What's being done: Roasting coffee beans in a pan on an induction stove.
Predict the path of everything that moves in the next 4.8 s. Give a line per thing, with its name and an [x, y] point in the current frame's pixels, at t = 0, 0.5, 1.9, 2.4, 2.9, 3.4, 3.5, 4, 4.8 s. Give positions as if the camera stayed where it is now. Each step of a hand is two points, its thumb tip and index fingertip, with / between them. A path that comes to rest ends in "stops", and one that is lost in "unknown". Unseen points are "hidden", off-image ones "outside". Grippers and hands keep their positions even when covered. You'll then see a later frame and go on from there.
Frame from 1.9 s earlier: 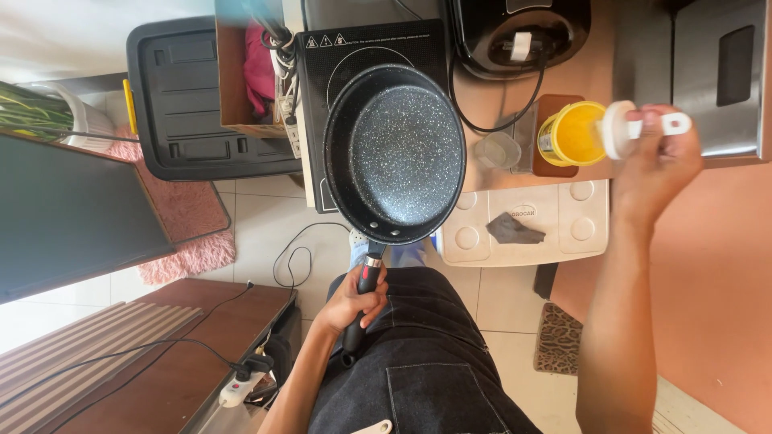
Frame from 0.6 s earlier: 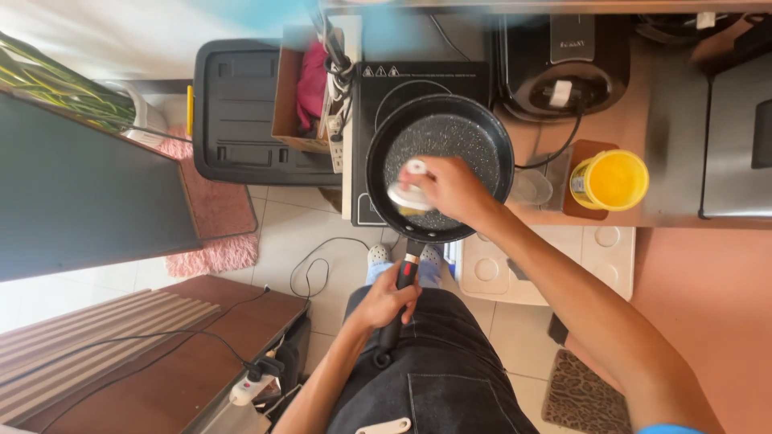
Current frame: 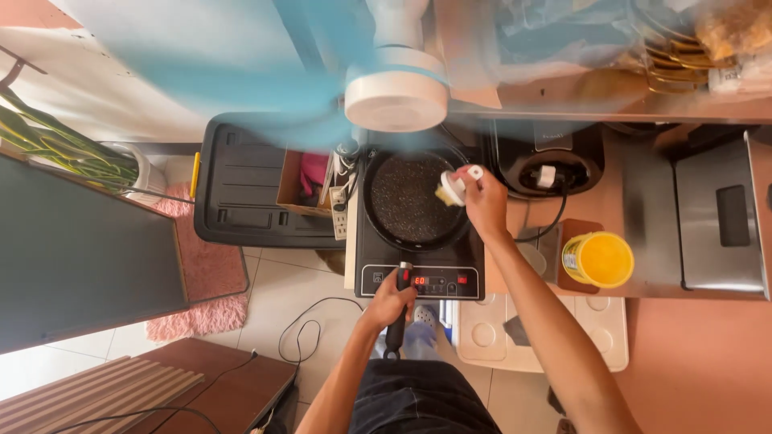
black speckled frying pan: [417, 199] [413, 201] [417, 173] [401, 167] [398, 169] [395, 169] [397, 158] stops
white basting brush: [456, 186] [437, 160] [390, 167] [420, 165] [439, 149] [550, 170] [590, 180] [494, 223] [486, 216]
small clear brush jar: [531, 259] [531, 259] [531, 259] [531, 259] [531, 259] [531, 259] [531, 259] [531, 259] [480, 208]
left hand: [414, 292]/[413, 283] [418, 290]/[418, 282] [384, 269]/[387, 262] [411, 267]/[414, 276] [414, 269]/[417, 277] [406, 269]/[403, 264] [392, 264]/[386, 255] [408, 270]/[409, 256] [431, 281]/[435, 269]
right hand: [457, 181]/[449, 182] [443, 150]/[436, 150] [391, 169]/[385, 163] [415, 153]/[411, 155] [439, 147]/[431, 146] [564, 163]/[558, 159] [604, 178]/[597, 175] [497, 221]/[494, 217] [473, 222]/[490, 207]

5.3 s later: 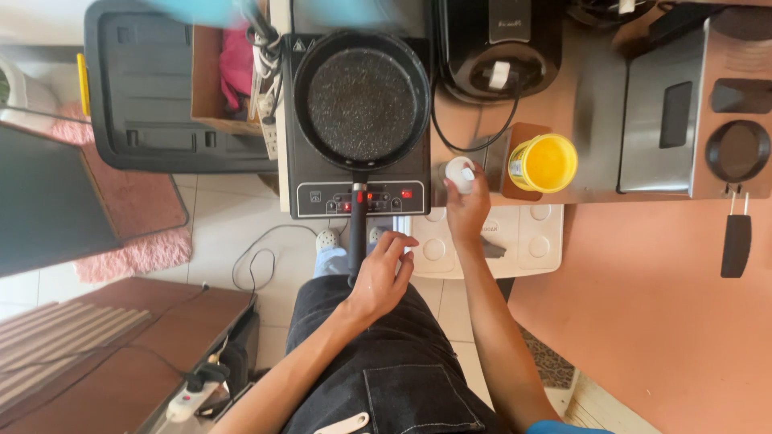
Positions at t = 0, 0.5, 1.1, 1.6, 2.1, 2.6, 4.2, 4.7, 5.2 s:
white basting brush: [461, 174] [518, 171] hidden hidden hidden hidden hidden hidden hidden
small clear brush jar: [455, 180] [483, 162] hidden hidden hidden hidden hidden hidden hidden
yellow margarine tub: [544, 164] [544, 164] [544, 164] [540, 162] [586, 194] [558, 213] hidden hidden hidden
round yellow tub lid: hidden hidden hidden hidden [511, 156] [554, 166] hidden hidden hidden
brown rectangular lid with white label: [522, 145] [522, 145] [522, 145] [522, 145] [522, 145] [522, 145] [522, 145] [538, 166] [520, 152]
left hand: [409, 259]/[414, 248] [415, 264]/[423, 252] [406, 270]/[411, 258] [418, 267]/[423, 256] [510, 189]/[506, 138] [555, 186]/[539, 127] [430, 360]/[423, 353] [423, 341]/[427, 300] [354, 250]/[340, 237]
right hand: [447, 181]/[469, 165] [497, 178]/[530, 156] outside [496, 171]/[562, 133] [539, 192]/[636, 175] [516, 219]/[607, 187] unknown

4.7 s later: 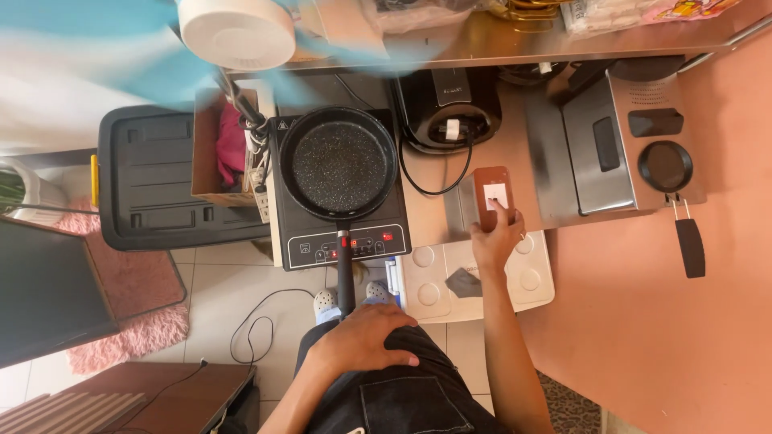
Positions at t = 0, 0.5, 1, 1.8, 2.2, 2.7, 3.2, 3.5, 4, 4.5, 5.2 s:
black speckled frying pan: [338, 165] [338, 165] [315, 155] [325, 152] [317, 140] stops
brown rectangular lid with white label: [495, 198] [478, 173] stops
left hand: [414, 364]/[415, 327] [345, 286]/[331, 277] [339, 314]/[325, 309] [342, 307]/[328, 302] [385, 347]/[369, 345] [386, 338]/[396, 327] [288, 237]/[280, 229] [283, 238]/[282, 229] [287, 239]/[288, 232] [288, 233]/[289, 226] [287, 232]/[289, 224]
right hand: [474, 223]/[493, 199] [438, 229]/[440, 220] [357, 231]/[361, 245] [393, 205]/[399, 227] [437, 197]/[434, 197] [520, 208]/[551, 198] [436, 214]/[430, 207] [414, 203]/[402, 208] [408, 230]/[402, 208] [410, 225]/[407, 206] [409, 218]/[403, 217]

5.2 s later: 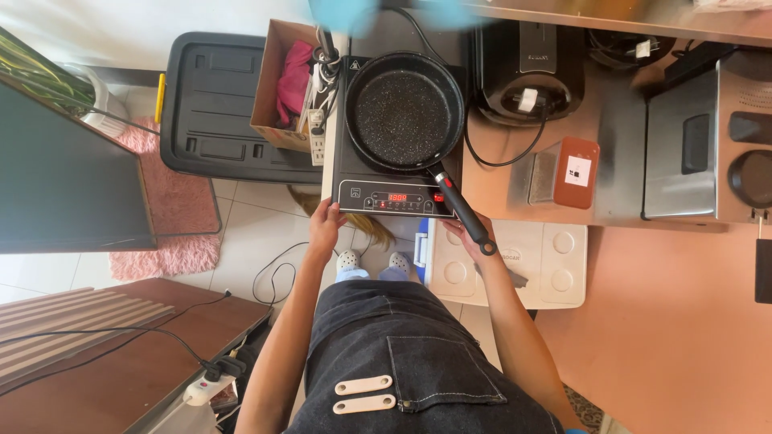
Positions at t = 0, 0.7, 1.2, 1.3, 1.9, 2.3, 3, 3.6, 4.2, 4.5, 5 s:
clear container of coffee beans: [539, 176] [539, 176] [539, 176] [539, 176] [539, 176] [539, 176] [539, 176] [539, 176] [539, 176] [539, 176] [505, 182]
brown rectangular lid with white label: [577, 172] [577, 172] [577, 172] [577, 172] [577, 172] [577, 172] [577, 172] [577, 172] [577, 172] [577, 172] [539, 173]
left hand: [336, 203]/[338, 196] [333, 205]/[340, 197] [336, 206]/[343, 199] [335, 206]/[344, 199] [334, 201]/[335, 194] [374, 210]/[336, 181] [375, 208]/[338, 178] [373, 208]/[336, 179] [372, 209]/[334, 181] [366, 212]/[326, 186] [361, 207]/[324, 182]
right hand: [460, 208]/[453, 206] [460, 208]/[453, 204] [460, 212]/[454, 207] [460, 212]/[453, 208] [462, 214]/[453, 214] [464, 223]/[473, 200] [454, 231]/[474, 201] [454, 230]/[473, 198] [457, 232]/[474, 200] [521, 205]/[528, 189] [520, 198]/[547, 183]

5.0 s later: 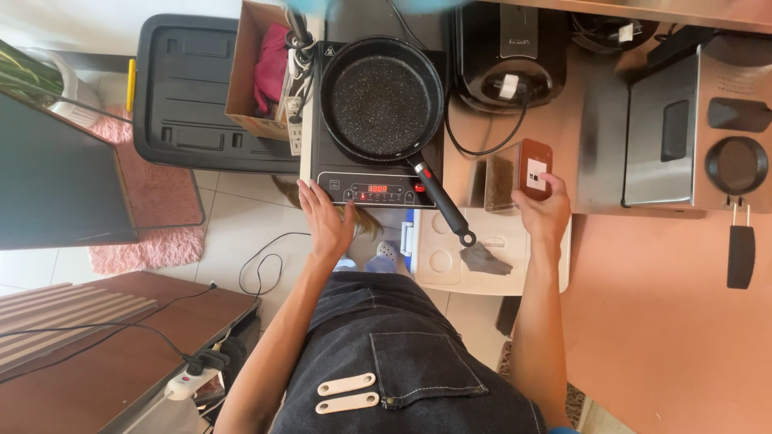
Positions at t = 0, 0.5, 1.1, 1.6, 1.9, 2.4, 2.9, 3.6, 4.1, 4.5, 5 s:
clear container of coffee beans: [498, 182] [445, 203] [424, 221] [408, 228] [407, 232] [425, 196] [455, 202] [451, 210] [540, 342] outside outside
brown rectangular lid with white label: [534, 171] [488, 201] [462, 235] [505, 178] [503, 172] [496, 186] [496, 186] [496, 186] [496, 186] [496, 186] hidden
left hand: [353, 203]/[314, 178] [417, 173]/[449, 174] [386, 182]/[431, 186] [373, 181]/[423, 183] [368, 182]/[427, 186] [378, 181]/[419, 173] [367, 180]/[391, 163] [353, 188]/[383, 175] [461, 237]/[491, 269] [513, 433]/outside outside
right hand: [516, 190]/[544, 174] [469, 236]/[493, 197] [469, 267]/[479, 220] [518, 188]/[508, 181] [493, 181]/[504, 176] [439, 252]/[477, 204] [443, 229]/[492, 186] [456, 225]/[504, 177] [467, 342]/[543, 319] outside outside

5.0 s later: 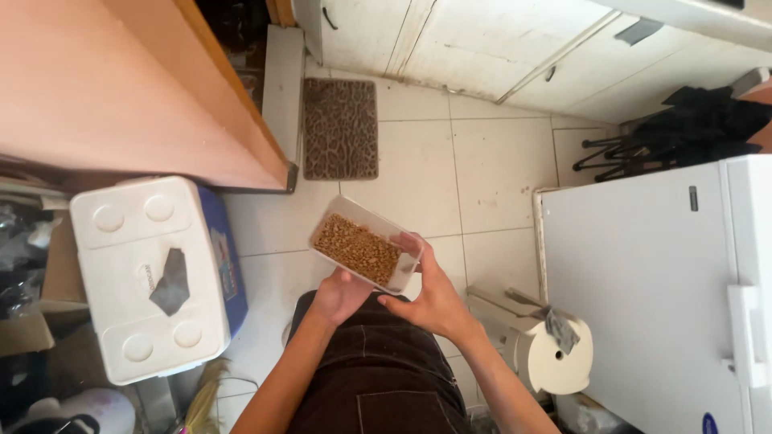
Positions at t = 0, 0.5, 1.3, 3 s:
clear container of coffee beans: [365, 246] [362, 216] [288, 247] hidden
left hand: [352, 273]/[375, 238] [330, 223]/[372, 203] [263, 269]/[267, 237] unknown
right hand: [383, 294]/[409, 229] [423, 243]/[401, 225] [309, 239]/[310, 235] outside

